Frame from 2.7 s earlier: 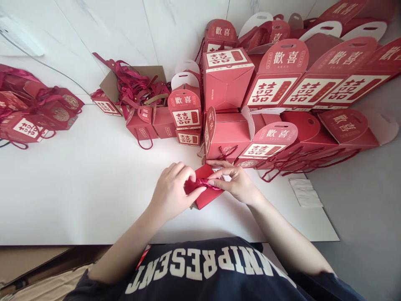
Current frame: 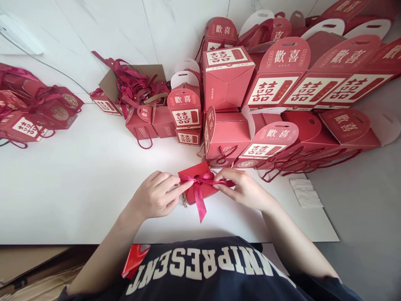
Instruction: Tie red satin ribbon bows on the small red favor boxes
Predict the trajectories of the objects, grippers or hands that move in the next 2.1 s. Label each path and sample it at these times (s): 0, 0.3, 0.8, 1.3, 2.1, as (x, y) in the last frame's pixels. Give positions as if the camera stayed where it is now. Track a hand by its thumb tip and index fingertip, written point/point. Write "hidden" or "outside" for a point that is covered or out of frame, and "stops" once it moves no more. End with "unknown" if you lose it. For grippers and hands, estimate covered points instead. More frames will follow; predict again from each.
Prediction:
left hand: (176, 189)/(191, 183) (175, 183)/(186, 179) (189, 172)/(183, 181) (193, 172)/(180, 183) (196, 186)/(184, 186)
right hand: (218, 185)/(216, 186) (217, 185)/(216, 186) (212, 177)/(223, 186) (213, 174)/(224, 188) (220, 192)/(221, 198)

